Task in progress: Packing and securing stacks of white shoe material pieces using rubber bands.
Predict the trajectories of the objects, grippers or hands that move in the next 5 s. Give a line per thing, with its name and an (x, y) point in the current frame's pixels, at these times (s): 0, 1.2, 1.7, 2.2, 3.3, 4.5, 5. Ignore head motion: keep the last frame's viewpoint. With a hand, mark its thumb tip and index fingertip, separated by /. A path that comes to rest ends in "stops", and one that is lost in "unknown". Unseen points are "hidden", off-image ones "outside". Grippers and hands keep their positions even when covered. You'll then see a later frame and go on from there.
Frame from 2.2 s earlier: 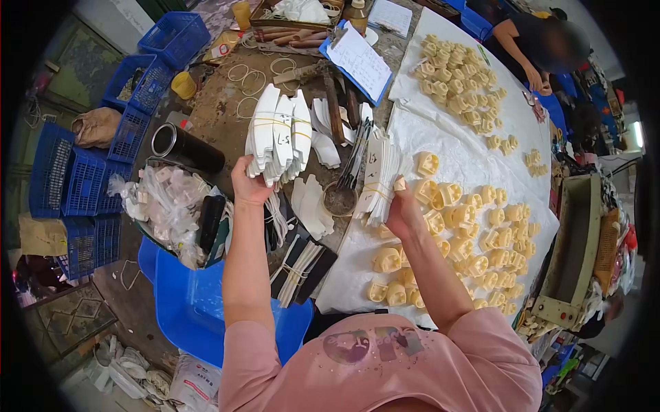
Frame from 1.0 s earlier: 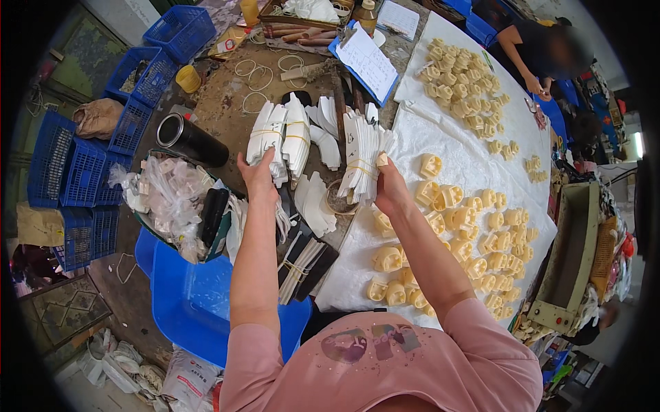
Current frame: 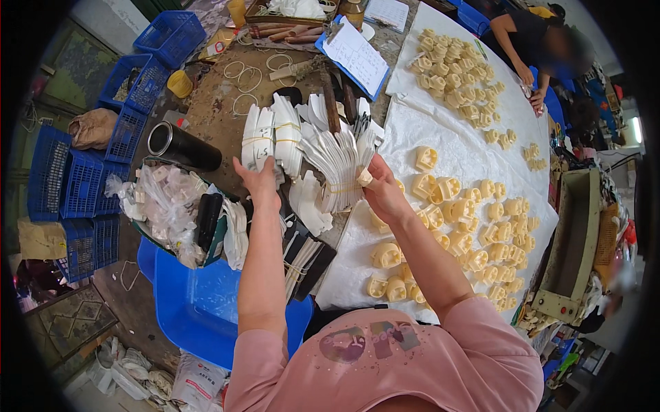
fanned stack of white shoe pieces: (339, 167) (343, 240) (354, 247) (357, 248) (429, 272) (497, 305) (475, 264)
left hand: (272, 157)/(237, 159) (345, 244)/(337, 209) (353, 245)/(349, 213) (358, 247)/(352, 213) (431, 252)/(437, 249) (506, 289)/(503, 278) (491, 246)/(487, 245)
right hand: (356, 172)/(353, 149) (379, 242)/(368, 221) (394, 243)/(382, 220) (401, 238)/(392, 236) (433, 303)/(442, 289) (491, 332)/(485, 331) (476, 340)/(480, 337)

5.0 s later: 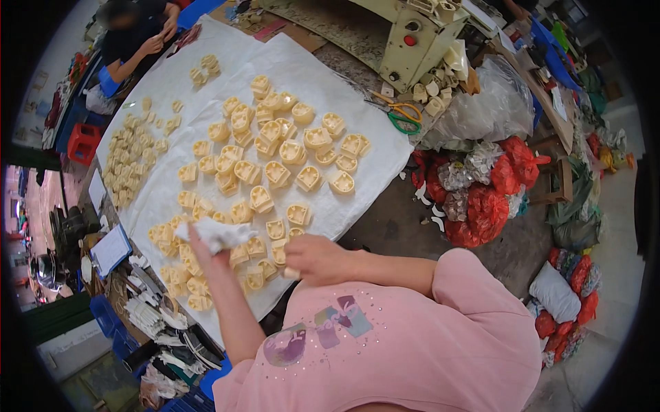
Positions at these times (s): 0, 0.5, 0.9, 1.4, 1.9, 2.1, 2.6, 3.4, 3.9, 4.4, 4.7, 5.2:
fanned stack of white shoe pieces: (220, 235) (235, 253) (232, 261) (230, 261) (226, 277) (222, 304) (233, 339) (216, 328) (209, 330) (215, 332) stops
left hand: (196, 219)/(207, 213) (211, 236)/(218, 229) (211, 245)/(217, 238) (210, 245)/(216, 240) (213, 261)/(207, 263) (208, 289)/(202, 293) (220, 329)/(211, 338) (226, 320)/(209, 321) (215, 330)/(207, 329) (196, 325)/(203, 316) (201, 316)/(209, 306) (190, 311)/(199, 297)
right hand: (300, 272)/(296, 266) (391, 163)/(395, 160) (423, 148)/(420, 141) (441, 136)/(439, 122) (388, 100)/(381, 90) (388, 96)/(383, 89) (396, 89)/(393, 82) (352, 161)/(341, 148) (287, 223)/(270, 214) (220, 315)/(197, 316) (219, 312)/(198, 310) (221, 329)/(202, 333)

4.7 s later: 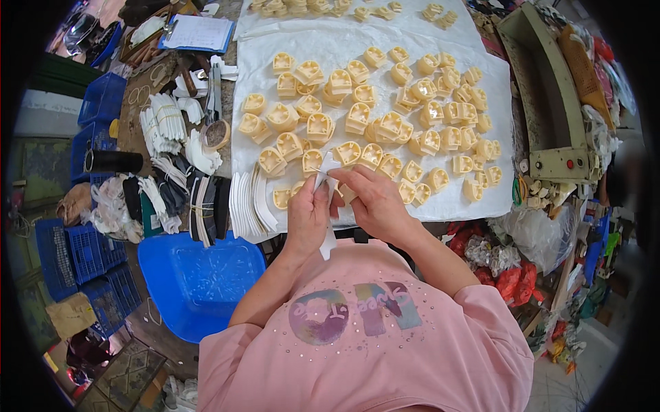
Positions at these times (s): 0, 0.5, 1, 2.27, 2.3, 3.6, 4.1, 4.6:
white shoe piece with handwritten label: (327, 201) (324, 195) (322, 185) (393, 204) (395, 203) (369, 176) (353, 178) (360, 180)
left hand: (324, 180)/(335, 178) (308, 163)/(330, 160) (305, 151)/(323, 144) (386, 221)/(408, 187) (386, 215)/(408, 180) (371, 186)/(376, 171) (345, 157)/(362, 150) (351, 157)/(367, 150)
right hand: (354, 195)/(332, 172) (358, 217)/(331, 202) (388, 195)/(387, 166) (419, 211)/(420, 194) (416, 207)/(417, 191) (383, 198)/(374, 174) (407, 217)/(390, 195) (422, 217)/(411, 198)

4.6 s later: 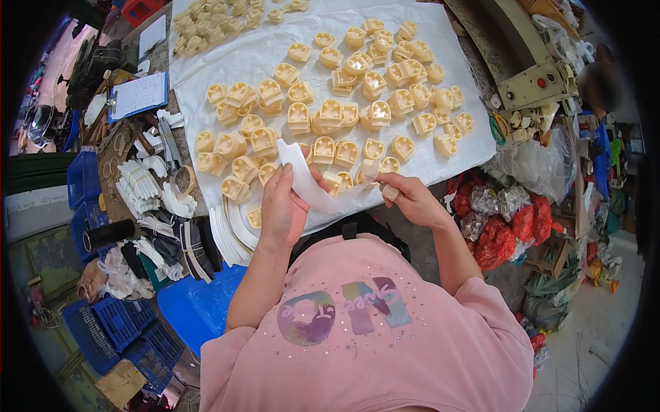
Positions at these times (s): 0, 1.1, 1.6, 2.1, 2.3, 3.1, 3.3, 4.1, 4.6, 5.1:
white shoe piece with handwritten label: (305, 182) (410, 235) (403, 220) (379, 197) (320, 164) (308, 171) (303, 174) (298, 190) (302, 191) (303, 185)
thin metal pick tool: hidden (427, 229) (430, 198) hidden hidden hidden hidden (329, 167) stops
clear film strip: (356, 192) (455, 224) hidden hidden hidden hidden hidden hidden hidden hidden
left hand: (287, 165)/(304, 150) (401, 238)/(396, 239) (395, 223)/(399, 227) (380, 192)/(390, 197) (337, 171)/(346, 168) (323, 179)/(328, 173) (319, 180)/(318, 166) (306, 188)/(308, 179) (306, 189)/(304, 169) (313, 194)/(311, 182)
right hand: (390, 194)/(372, 179) (456, 230)/(452, 226) (431, 192)/(415, 187) (420, 151)/(410, 154) (377, 166)/(378, 160) (330, 193)/(329, 177) (331, 193)/(323, 180) (318, 196)/(314, 188) (320, 199)/(314, 194) (317, 189)/(316, 183)

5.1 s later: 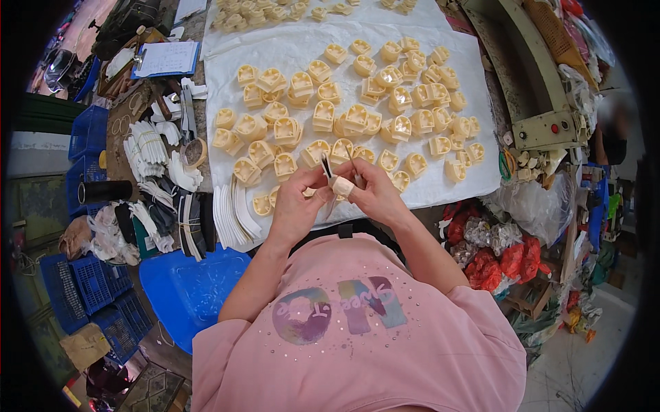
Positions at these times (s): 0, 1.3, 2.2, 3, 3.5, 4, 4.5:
white shoe piece with handwritten label: (327, 177) (286, 181) (331, 172) (316, 162) (316, 162) (316, 162) hidden
white shoe piece with shiny gold side: hidden (359, 183) (379, 176) (356, 158) (337, 160) (349, 162) (330, 172)
thin metal pick tool: (352, 164) (382, 157) (399, 148) (371, 141) (364, 149) (363, 150) (332, 157)
left hand: (330, 189)/(330, 178) (288, 191)/(293, 181) (326, 188)/(346, 174) (342, 193)/(342, 167) (331, 179)/(337, 168) (347, 195)/(351, 184) (322, 204)/(322, 193)
right hand: (336, 185)/(335, 179) (367, 174)/(371, 169) (389, 168)/(387, 155) (359, 161)/(357, 151) (345, 166)/(344, 155) (347, 166)/(348, 161) (341, 174)/(335, 158)

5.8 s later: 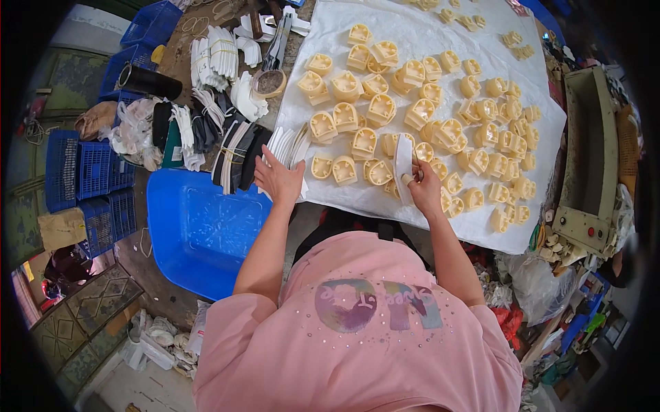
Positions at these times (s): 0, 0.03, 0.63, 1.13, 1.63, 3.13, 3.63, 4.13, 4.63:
fanned stack of white shoe pieces: (286, 154) (285, 154) (287, 160) (330, 164) (352, 171) (189, 120) (173, 116) (156, 104) (189, 94)
white shoe piece with shiny gold side: (403, 169) (403, 169) (399, 168) (346, 162) hidden hidden hidden hidden hidden
thin metal pick tool: hidden hidden (418, 160) (364, 147) (373, 156) hidden hidden (171, 19) hidden
pale rubber band: hidden hidden hidden hidden hidden (179, 24) (196, 25) (174, 26) hidden
left hand: (298, 164)/(260, 147) (299, 164)/(260, 146) (296, 168)/(266, 145) (336, 169)/(307, 138) (342, 162)/(337, 144) (194, 122)/(196, 114) (174, 126)/(184, 127) (157, 114)/(168, 110) (197, 124)/(212, 92)
right hand: (408, 179)/(413, 161) (408, 179)/(413, 161) (404, 182)/(406, 169) (349, 173)/(351, 160) (362, 181)/(362, 163) (237, 32)/(239, 28) (211, 34)/(209, 32) (183, 24)/(183, 23) (206, 67)/(202, 68)

